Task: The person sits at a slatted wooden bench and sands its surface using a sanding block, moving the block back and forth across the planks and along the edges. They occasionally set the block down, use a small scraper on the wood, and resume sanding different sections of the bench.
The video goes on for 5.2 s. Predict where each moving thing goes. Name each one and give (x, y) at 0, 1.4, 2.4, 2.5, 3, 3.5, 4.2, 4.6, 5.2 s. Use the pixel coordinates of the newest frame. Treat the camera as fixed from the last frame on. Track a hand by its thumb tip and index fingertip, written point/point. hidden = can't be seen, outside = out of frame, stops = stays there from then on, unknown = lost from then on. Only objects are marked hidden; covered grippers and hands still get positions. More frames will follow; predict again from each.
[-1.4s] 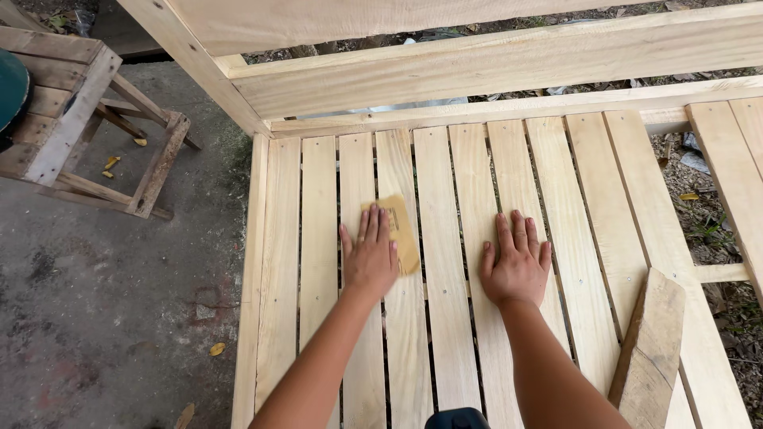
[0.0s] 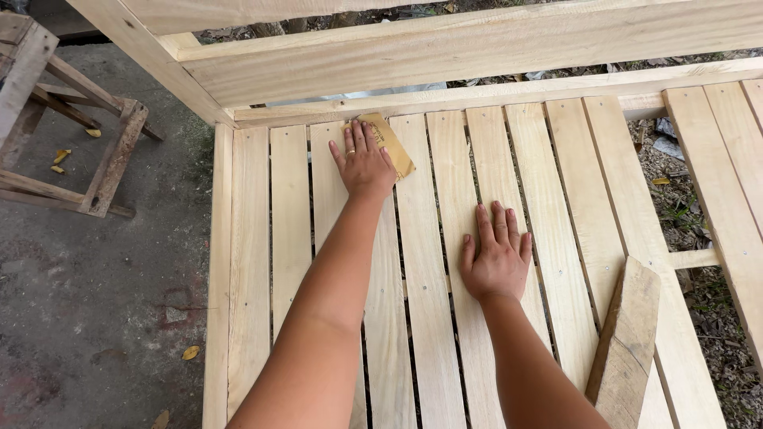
yellow-tan sandpaper sheet: (384, 145) (378, 268) (380, 280) (378, 218) (375, 253) (380, 178) (386, 280) (382, 167) (418, 233)
left hand: (382, 152)/(363, 123) (398, 276)/(368, 242) (398, 289)/(378, 251) (395, 227)/(376, 191) (391, 260)/(390, 228) (389, 179)/(387, 148) (403, 279)/(384, 241) (397, 165)/(376, 133) (437, 234)/(420, 196)

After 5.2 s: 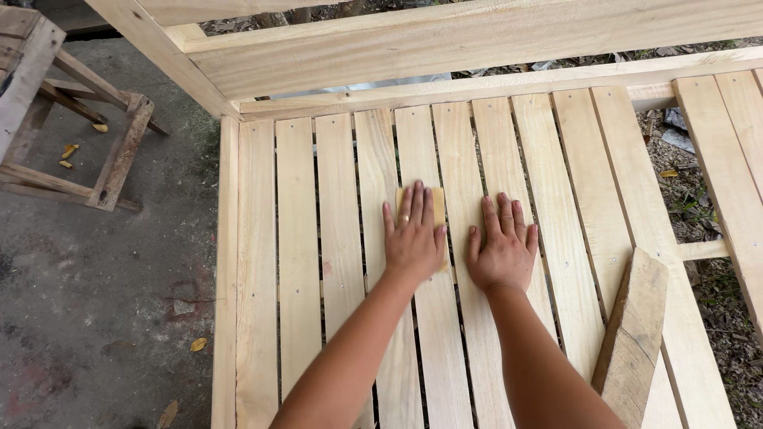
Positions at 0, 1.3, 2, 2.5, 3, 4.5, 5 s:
yellow-tan sandpaper sheet: (423, 226) (415, 215) (412, 198) (411, 179) (421, 279) (408, 157) (418, 266)
left hand: (442, 226)/(425, 189) (434, 220)/(413, 185) (433, 199)/(409, 168) (432, 174)/(411, 141) (442, 280)/(421, 239) (430, 155)/(408, 121) (438, 273)/(421, 232)

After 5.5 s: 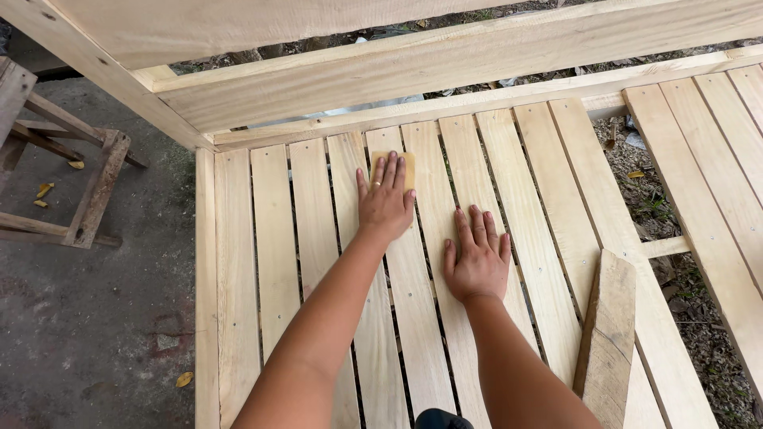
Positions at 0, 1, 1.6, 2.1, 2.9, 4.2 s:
yellow-tan sandpaper sheet: (393, 185) (398, 357) (387, 368) (384, 368) (380, 371) (373, 369)
left hand: (413, 187)/(401, 153) (414, 394)/(404, 352) (382, 395)/(365, 362) (362, 398)/(354, 353) (350, 400)/(338, 360) (352, 392)/(345, 363)
right hand: (451, 242)/(460, 210) (425, 374)/(430, 339) (380, 412)/(413, 340) (360, 395)/(417, 342) (348, 422)/(410, 348) (368, 402)/(366, 376)

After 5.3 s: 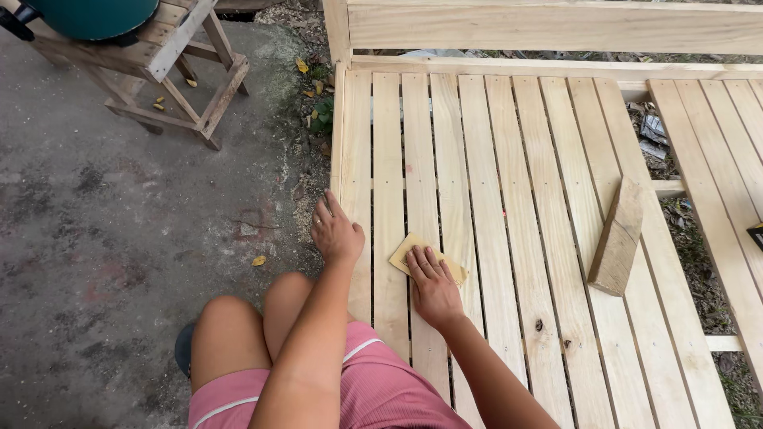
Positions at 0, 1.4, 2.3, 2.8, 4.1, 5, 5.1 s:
yellow-tan sandpaper sheet: (427, 261) (382, 164) (383, 206) (380, 142) (403, 280) (417, 254) (413, 228)
left hand: (356, 219)/(323, 185) (350, 216)/(346, 232) (349, 214)/(350, 230) (350, 218)/(351, 229) (350, 213)/(353, 230) (344, 215)/(345, 231) (344, 216)/(342, 230)
right hand: (415, 280)/(410, 253) (350, 178)/(367, 145) (362, 226)/(359, 196) (358, 149)/(356, 126) (379, 305)/(386, 265) (390, 280)/(403, 242) (385, 249)/(400, 214)

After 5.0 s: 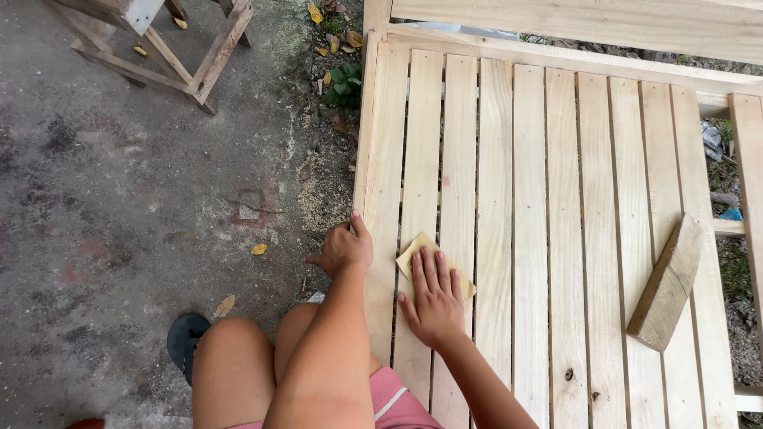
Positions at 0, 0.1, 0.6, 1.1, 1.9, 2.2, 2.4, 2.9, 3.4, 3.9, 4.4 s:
yellow-tan sandpaper sheet: (434, 267) (432, 236) (434, 222) (462, 201) (477, 210) (474, 168) (477, 295) (485, 187) (475, 318) (477, 152) (476, 264)
left hand: (354, 212)/(351, 226) (354, 213)/(349, 225) (354, 212)/(348, 224) (415, 246)/(403, 215) (408, 248)/(399, 215) (407, 247)/(398, 214) (407, 244)/(398, 212) (408, 249)/(399, 216) (409, 242)/(400, 209) stops
right hand: (401, 293)/(419, 251) (398, 258)/(418, 218) (401, 240)/(420, 203) (430, 211)/(452, 180) (442, 223)/(466, 189) (442, 178)/(464, 147) (442, 314)/(466, 277) (450, 199)/(477, 168) (437, 355)/(463, 313) (441, 185)/(464, 159) (458, 286)/(486, 254)

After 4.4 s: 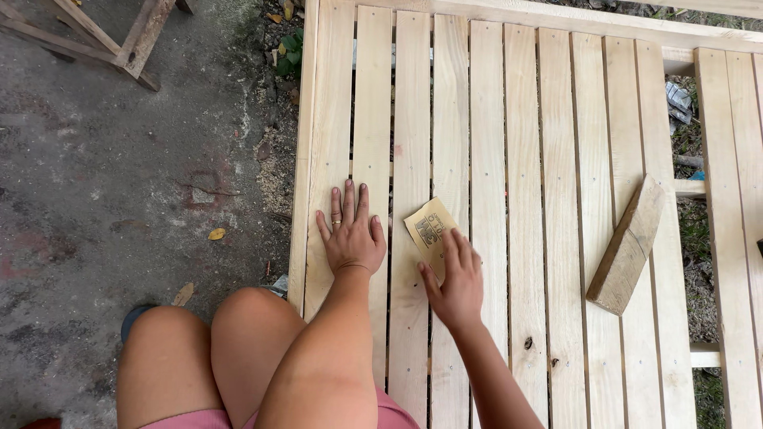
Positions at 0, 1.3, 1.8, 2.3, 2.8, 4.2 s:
yellow-tan sandpaper sheet: (439, 238) (463, 181) (449, 191) (452, 203) (439, 201) (436, 207)
left hand: (374, 219)/(362, 185) (376, 221)/(364, 187) (377, 221)/(364, 187) (376, 221)/(364, 187) (379, 223)/(364, 189) (396, 226)/(374, 193)
right hand: (421, 262)/(448, 228) (463, 184)/(471, 196) (444, 201)/(453, 210) (453, 201)/(456, 217) (434, 206)/(440, 205) (430, 218)/(436, 218)

